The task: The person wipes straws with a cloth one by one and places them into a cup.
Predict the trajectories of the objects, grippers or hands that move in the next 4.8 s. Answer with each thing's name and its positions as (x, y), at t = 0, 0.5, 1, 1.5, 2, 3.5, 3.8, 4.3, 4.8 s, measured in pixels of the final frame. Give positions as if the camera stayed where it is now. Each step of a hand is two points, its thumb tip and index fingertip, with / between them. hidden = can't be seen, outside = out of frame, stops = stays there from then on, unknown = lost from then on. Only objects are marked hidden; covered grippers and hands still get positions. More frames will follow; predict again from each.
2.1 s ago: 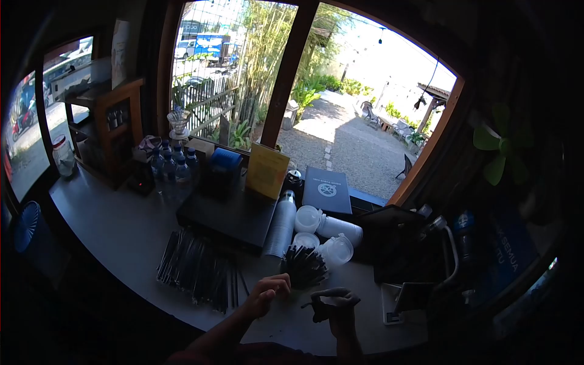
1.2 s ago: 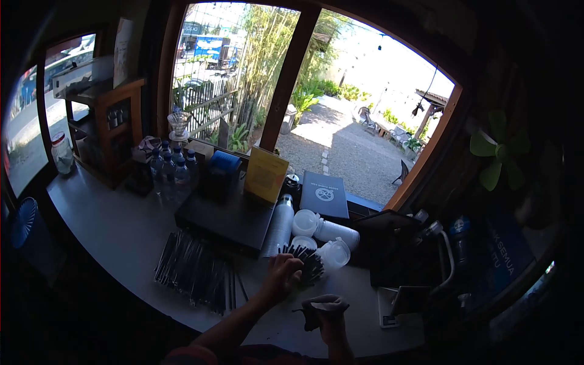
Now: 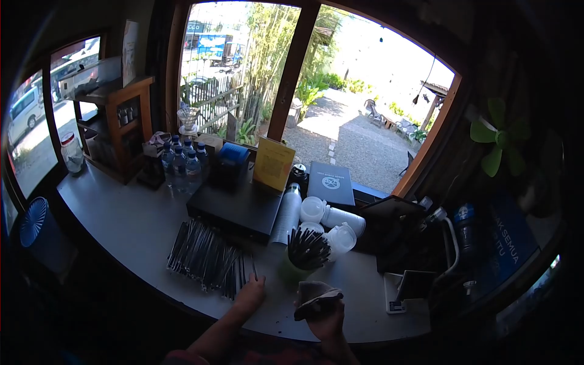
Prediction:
grey cloth: (316, 299) (317, 320) (323, 343) (303, 332) (309, 296) (311, 283) (300, 292) (327, 276) (329, 272)
black straw: (255, 273) (270, 278) (269, 292) (278, 303) (294, 309) (293, 292) (313, 277) (301, 291) (304, 290)
left hand: (262, 290)/(261, 283) (261, 292)/(258, 284) (266, 307)/(258, 302) (267, 321)/(263, 317) (284, 316)/(284, 313) (281, 299)/(280, 307) (287, 292)/(290, 300) (290, 295)/(292, 301) (291, 296)/(294, 303)
right hand: (342, 298)/(317, 285) (337, 312)/(324, 309) (339, 334)/(325, 331) (311, 328)/(302, 323) (306, 294)/(306, 288) (309, 285)/(306, 277) (294, 292)/(287, 290) (321, 275)/(315, 274) (326, 269)/(318, 268)

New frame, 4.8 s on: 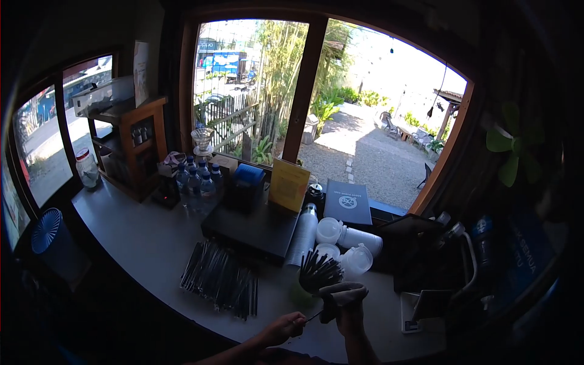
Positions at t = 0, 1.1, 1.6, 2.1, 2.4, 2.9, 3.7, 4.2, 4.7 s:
grey cloth: (341, 297) (287, 321) (291, 320) (295, 320) (302, 320) (313, 306) (349, 293) (355, 262) (384, 253)
black straw: (315, 317) (277, 299) (278, 300) (275, 297) (281, 286) (290, 315) (315, 312) (328, 272) hidden
left hand: (303, 319)/(306, 325) (283, 303)/(283, 301) (278, 295)/(278, 293) (275, 289)/(276, 287) (292, 308)/(292, 308) (298, 325)/(301, 324) (301, 323)/(299, 322) (281, 314)/(278, 305) (266, 310)/(263, 302)
right hand: (339, 295)/(330, 293) (281, 330)/(276, 322) (286, 326)/(282, 322) (290, 325)/(283, 324) (297, 319)/(290, 314) (311, 307)/(308, 301) (342, 293)/(339, 288) (344, 261)/(344, 253) (383, 261)/(386, 252)

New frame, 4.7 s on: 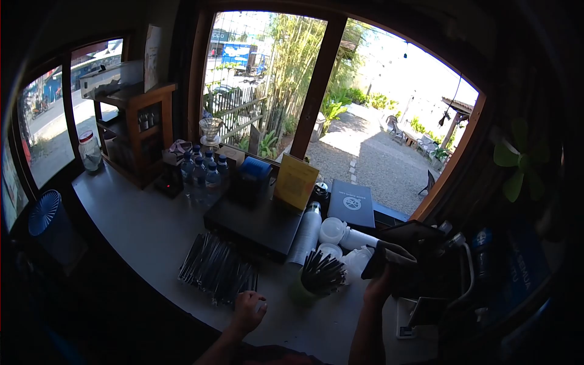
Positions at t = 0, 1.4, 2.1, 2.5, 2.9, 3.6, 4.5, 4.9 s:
grey cloth: (388, 257) (336, 313) (318, 301) (318, 303) (322, 302) (312, 308) (311, 316) (349, 297)
black straw: hidden (241, 268) (264, 287) (281, 300) (301, 313) (319, 298) (277, 298) (307, 310)
left hand: (266, 307)/(263, 299) (243, 281)/(242, 272) (293, 317)/(299, 318) (297, 319)/(298, 314) (296, 321)/(296, 313) (300, 322)/(300, 315) (263, 287)/(265, 286) (281, 320)/(282, 319)
right hand: (386, 265)/(389, 256) (337, 311)/(332, 306) (320, 303)/(316, 295) (319, 307)/(315, 300) (319, 301)/(314, 296) (308, 310)/(307, 303) (307, 321)/(301, 313) (345, 293)/(335, 296)

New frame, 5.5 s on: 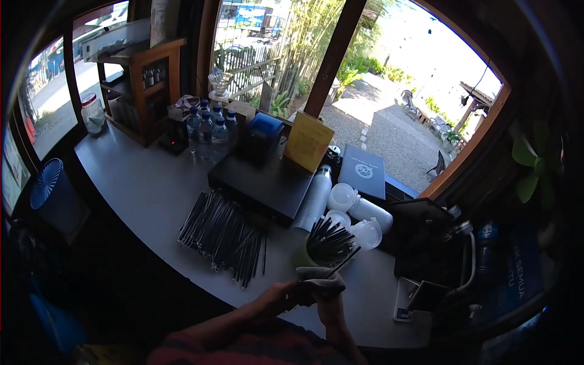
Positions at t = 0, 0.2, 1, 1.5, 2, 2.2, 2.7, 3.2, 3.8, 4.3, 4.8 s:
grey cloth: (318, 284) (341, 282) (369, 286) (401, 287) (384, 284) (381, 278) (367, 280) (350, 260) (349, 264) (333, 280) (339, 279)
black straw: (336, 269) (339, 283) (320, 298) (337, 229) (352, 224) hidden hidden hidden hidden hidden hidden
bunch of black straws: (329, 242) (329, 242) (329, 242) (329, 242) (329, 242) (329, 242) (329, 242) (341, 236) (345, 236) (340, 239) (341, 242)
left hand: (303, 299)/(308, 291) (302, 304)/(306, 298) (309, 301)/(314, 295) (338, 241)/(339, 231) (340, 243)/(338, 212) (359, 219)/(367, 195) (340, 212)/(346, 212) (335, 237)/(345, 213) (349, 231)/(352, 219) (354, 236)/(355, 224) (341, 252)/(342, 248)
right hand: (310, 286)/(308, 275) (333, 282)/(331, 274) (352, 290)/(366, 278) (394, 291)/(405, 280) (375, 286)/(385, 276) (376, 280)/(387, 270) (367, 279)/(367, 267) (353, 260)/(355, 244) (351, 266)/(355, 248) (327, 282)/(335, 266) (334, 282)/(351, 255)

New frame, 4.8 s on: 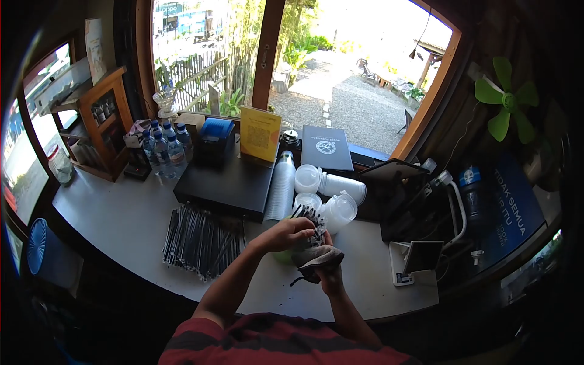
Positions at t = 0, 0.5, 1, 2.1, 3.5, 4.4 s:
grey cloth: (318, 261) (316, 263) (325, 265) (326, 263) (358, 261) (319, 290)
left hand: (312, 235)/(313, 230) (309, 235)/(311, 220) (300, 248)/(312, 230) (300, 257)/(311, 241) (262, 227)/(256, 221) (217, 247)/(214, 248)
right hand: (312, 266)/(325, 235) (311, 266)/(327, 239) (322, 266)/(332, 239) (324, 264)/(326, 241) (360, 263)/(359, 245) (332, 294)/(315, 282)

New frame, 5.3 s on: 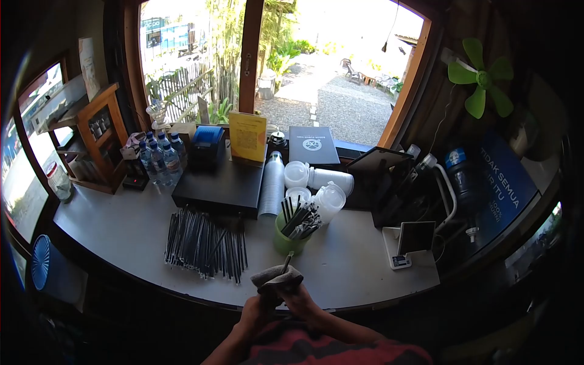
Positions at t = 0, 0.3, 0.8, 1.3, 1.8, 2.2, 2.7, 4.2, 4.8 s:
grey cloth: (276, 280) (302, 280) (349, 295) (345, 302) (311, 307) (307, 298) (313, 277) (319, 245) (327, 248)
black straw: (286, 266) (312, 269) (328, 314) (323, 325) (308, 303) (271, 311) (311, 271) hidden hidden
left hand: (277, 301)/(276, 297) (299, 300)/(297, 297) (327, 318)/(319, 317) (316, 332)/(313, 333) (283, 320)/(282, 322) (266, 313)/(267, 316) (290, 291)/(291, 294) (285, 214)/(277, 199) (246, 258)/(239, 256)
right hand: (273, 287)/(272, 279) (297, 289)/(298, 277) (343, 296)/(344, 287) (339, 308)/(341, 298) (301, 312)/(307, 305) (295, 303)/(304, 295) (305, 279)/(306, 275) (310, 247)/(305, 243) (318, 251)/(314, 245)

